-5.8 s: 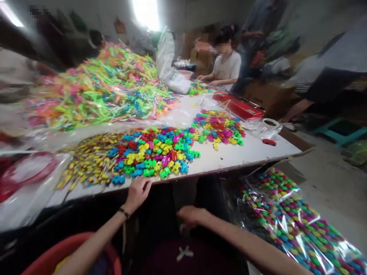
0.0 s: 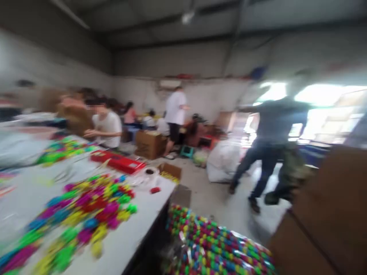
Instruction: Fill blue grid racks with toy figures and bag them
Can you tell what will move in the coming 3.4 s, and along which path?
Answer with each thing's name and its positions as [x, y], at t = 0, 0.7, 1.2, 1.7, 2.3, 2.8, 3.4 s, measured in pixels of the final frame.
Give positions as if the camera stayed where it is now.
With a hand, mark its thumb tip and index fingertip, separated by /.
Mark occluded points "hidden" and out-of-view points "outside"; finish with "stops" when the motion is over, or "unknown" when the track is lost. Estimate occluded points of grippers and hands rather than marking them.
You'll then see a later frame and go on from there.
roll of tape: [150, 173] [150, 173] [150, 173] [150, 173] [153, 172] [154, 173] [159, 174]

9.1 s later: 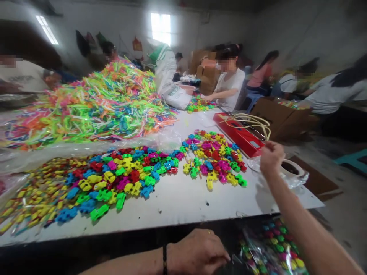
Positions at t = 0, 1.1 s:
right hand: [262, 150]/[262, 143] [173, 151]/[170, 144]

